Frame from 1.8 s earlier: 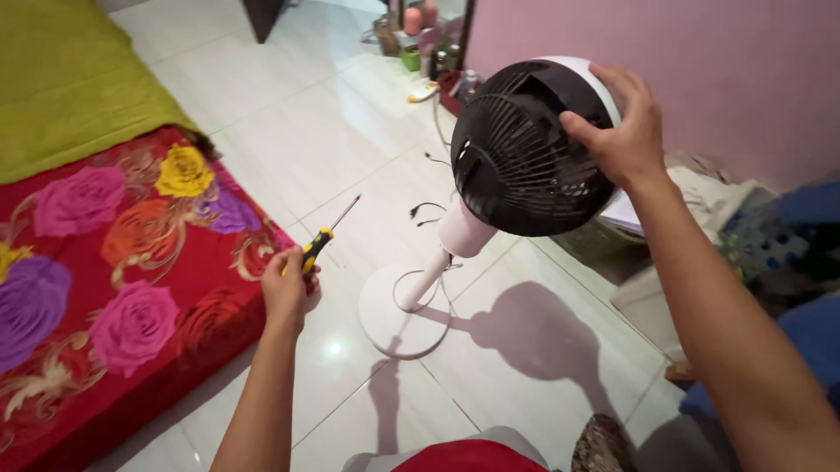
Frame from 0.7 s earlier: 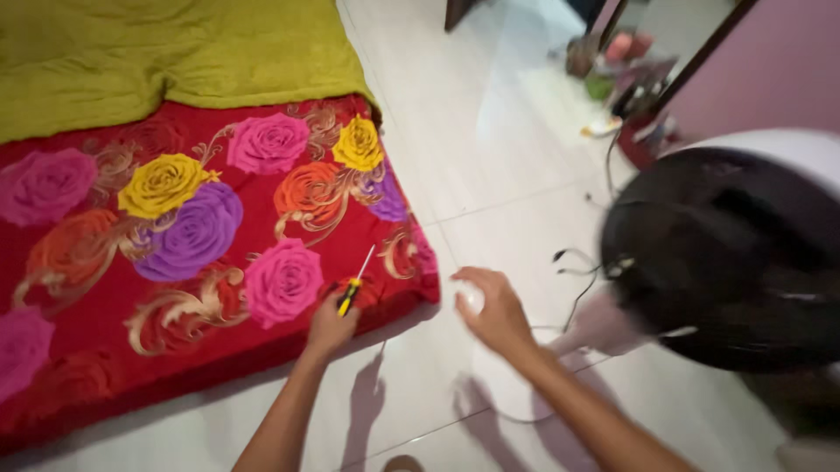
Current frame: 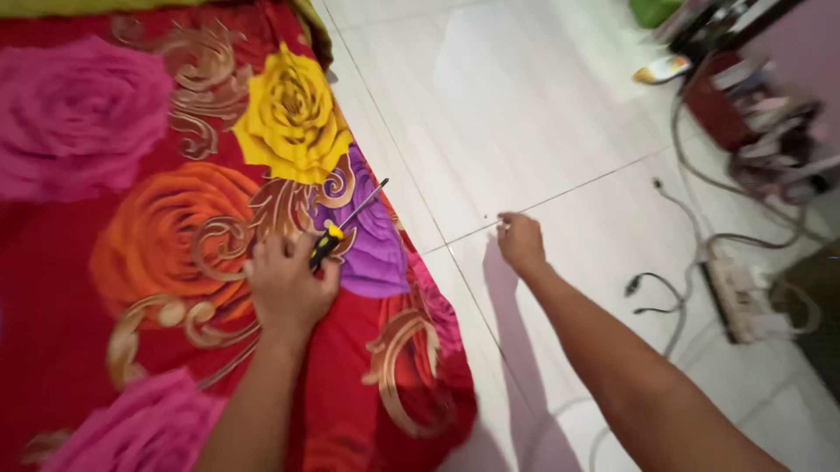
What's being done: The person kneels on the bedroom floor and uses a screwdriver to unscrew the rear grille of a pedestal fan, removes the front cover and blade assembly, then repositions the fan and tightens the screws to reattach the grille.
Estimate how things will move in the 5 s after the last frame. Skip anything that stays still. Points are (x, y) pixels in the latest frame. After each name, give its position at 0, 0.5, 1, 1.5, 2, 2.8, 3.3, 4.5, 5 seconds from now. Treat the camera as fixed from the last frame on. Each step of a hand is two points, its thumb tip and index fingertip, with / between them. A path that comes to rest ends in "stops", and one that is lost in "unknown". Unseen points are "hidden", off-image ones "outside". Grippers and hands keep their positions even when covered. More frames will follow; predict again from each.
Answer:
yellow and black screwdriver: (333, 233) (333, 239) (331, 221) (251, 386) (262, 461) stops
small screw: (486, 216) (491, 217) (406, 273) (396, 370) hidden hidden hidden hidden hidden
left hand: (327, 256)/(314, 234) (323, 268)/(306, 255) (325, 242)/(305, 228) (281, 391)/(236, 377) unknown
right hand: (501, 224)/(500, 215) (492, 222)/(490, 215) (408, 278)/(411, 273) (386, 409)/(397, 366) unknown

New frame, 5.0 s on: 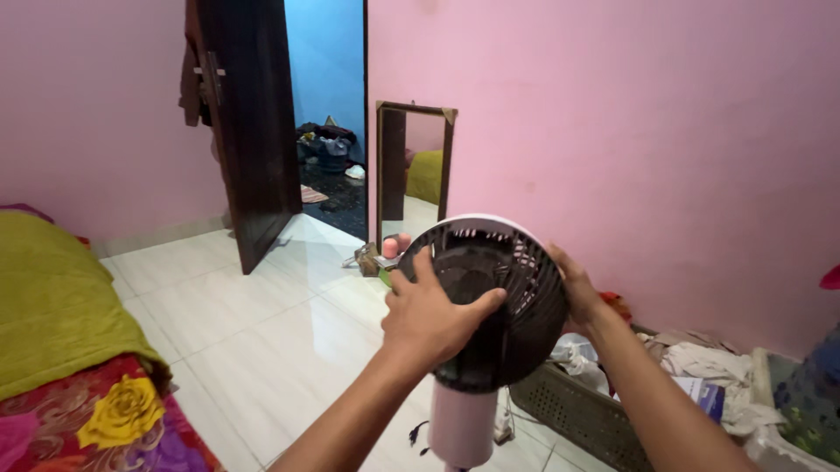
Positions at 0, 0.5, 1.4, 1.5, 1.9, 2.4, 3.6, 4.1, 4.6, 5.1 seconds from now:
white pedestal fan with black grille: (480, 309) (448, 361) (471, 358) (473, 364) (479, 417) outside outside outside outside outside
left hand: (500, 296)/(417, 243) (483, 338)/(415, 274) (490, 335)/(440, 261) (483, 333)/(437, 261) (479, 346)/(440, 277) (473, 409)/(434, 309) outside outside outside (488, 468)/outside
right hand: (551, 249)/(516, 269) (519, 325)/(527, 283) (532, 280)/(513, 249) (536, 279)/(487, 258) (547, 298)/(497, 269) (523, 328)/(497, 306) (522, 420)/(580, 443) (540, 449)/outside (506, 387)/(490, 345) (499, 398)/(483, 376)

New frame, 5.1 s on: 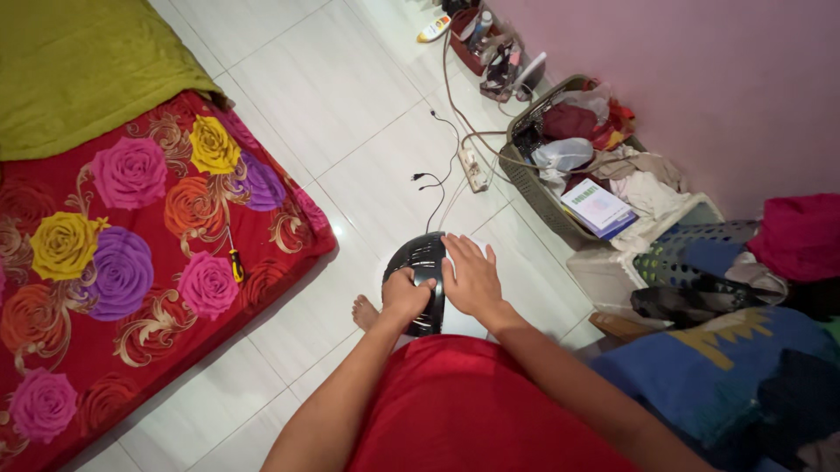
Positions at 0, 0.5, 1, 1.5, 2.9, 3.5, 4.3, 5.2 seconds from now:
white pedestal fan with black grille: (434, 286) (441, 287) (457, 287) (531, 264) (510, 160) (575, 47) (628, 18) (679, 50)
left hand: (432, 280)/(419, 286) (438, 283)/(423, 286) (460, 280)/(446, 281) (557, 242)/(553, 246) (468, 128)/(456, 124) (529, 23)/outside (587, 75)/outside (703, 155)/(622, 41)
right hand: (446, 263)/(446, 237) (453, 269)/(462, 239) (473, 262)/(477, 235) (577, 226)/(574, 212) (557, 163)/(561, 166) (693, 34)/(623, 78) outside/(694, 12) (832, 34)/(773, 15)

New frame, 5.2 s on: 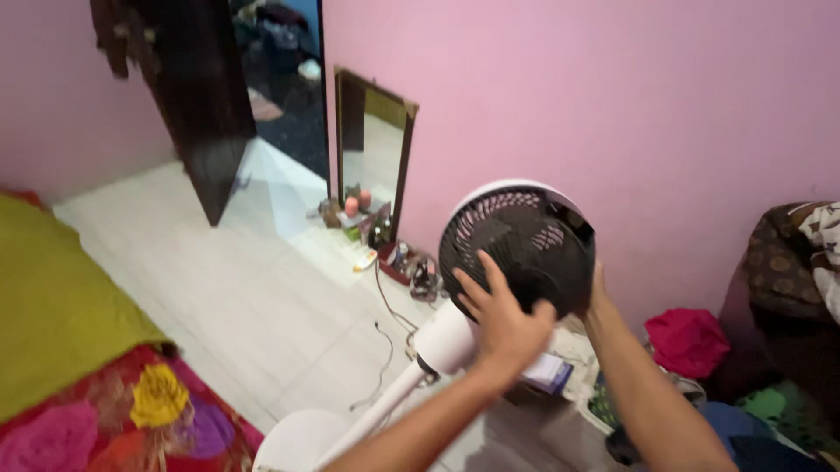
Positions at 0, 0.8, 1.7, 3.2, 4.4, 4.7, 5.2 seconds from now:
white pedestal fan with black grille: (512, 257) (430, 378) outside outside outside outside outside
left hand: (542, 305)/(476, 257) (368, 356)/(386, 367) (360, 464)/(343, 469) outside outside outside outside
right hand: (584, 237)/(554, 233) (466, 384)/(480, 368) outside/(442, 422) (406, 449)/(412, 419) outside/(412, 440) outside outside

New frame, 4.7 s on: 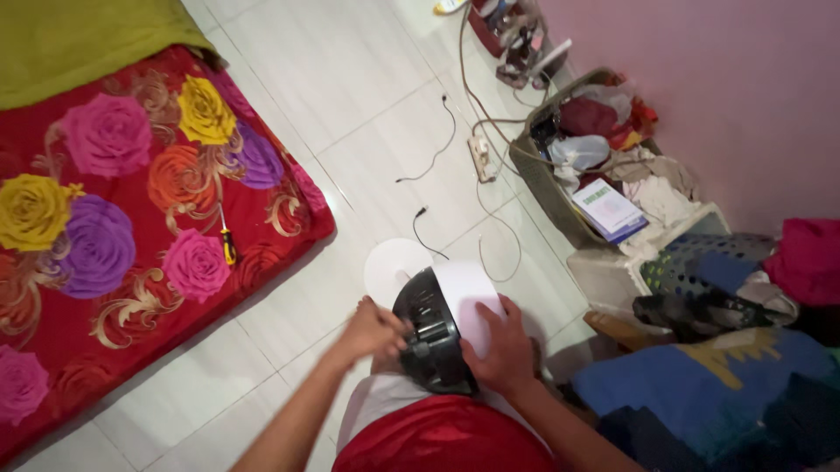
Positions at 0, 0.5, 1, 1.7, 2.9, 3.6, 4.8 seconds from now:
white pedestal fan with black grille: (450, 325) (464, 362) (471, 377) (476, 378) (463, 333) (443, 292) (395, 140)
left hand: (405, 324)/(400, 335) (448, 304)/(460, 294) (444, 309)/(454, 297) (457, 316)/(456, 311) (460, 300)/(434, 268) (422, 252)/(407, 237) (405, 186)/(375, 132)
right hand: (463, 342)/(480, 305) (488, 404)/(504, 359) (458, 318)/(449, 307) (483, 321)/(475, 311) (456, 286)/(475, 260) (468, 332)/(492, 279) (409, 183)/(439, 112)

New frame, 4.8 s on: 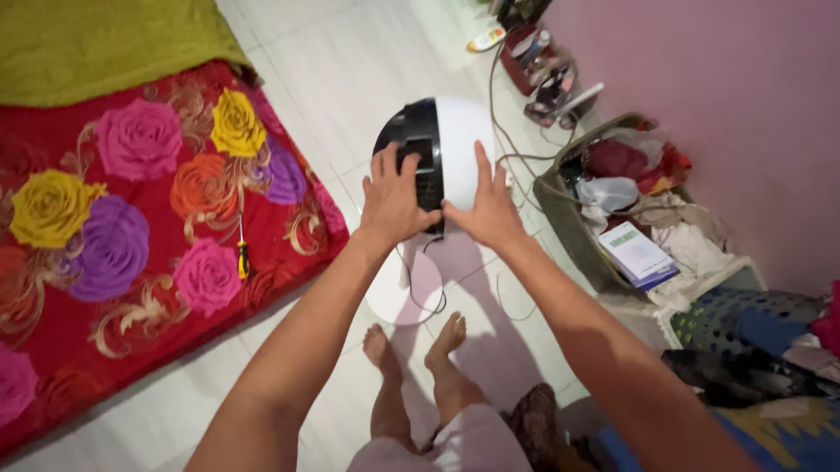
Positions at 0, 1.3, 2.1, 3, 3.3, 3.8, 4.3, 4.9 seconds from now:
white pedestal fan with black grille: (434, 164) (440, 237) (451, 284) (444, 295) (448, 293) (442, 300) stops
left hand: (440, 211)/(415, 154) (430, 264)/(413, 230) (460, 280)/(450, 242) (442, 294)/(415, 260) (457, 298)/(425, 266) (430, 299)/(399, 279) (433, 311)/(415, 285) (433, 315)/(420, 285)
right hand: (444, 209)/(483, 138) (438, 205)/(468, 176) (465, 267)/(481, 241) (442, 284)/(482, 239) (455, 285)/(490, 243) (440, 291)/(477, 249) (440, 301)/(440, 269) (451, 307)/(463, 266)

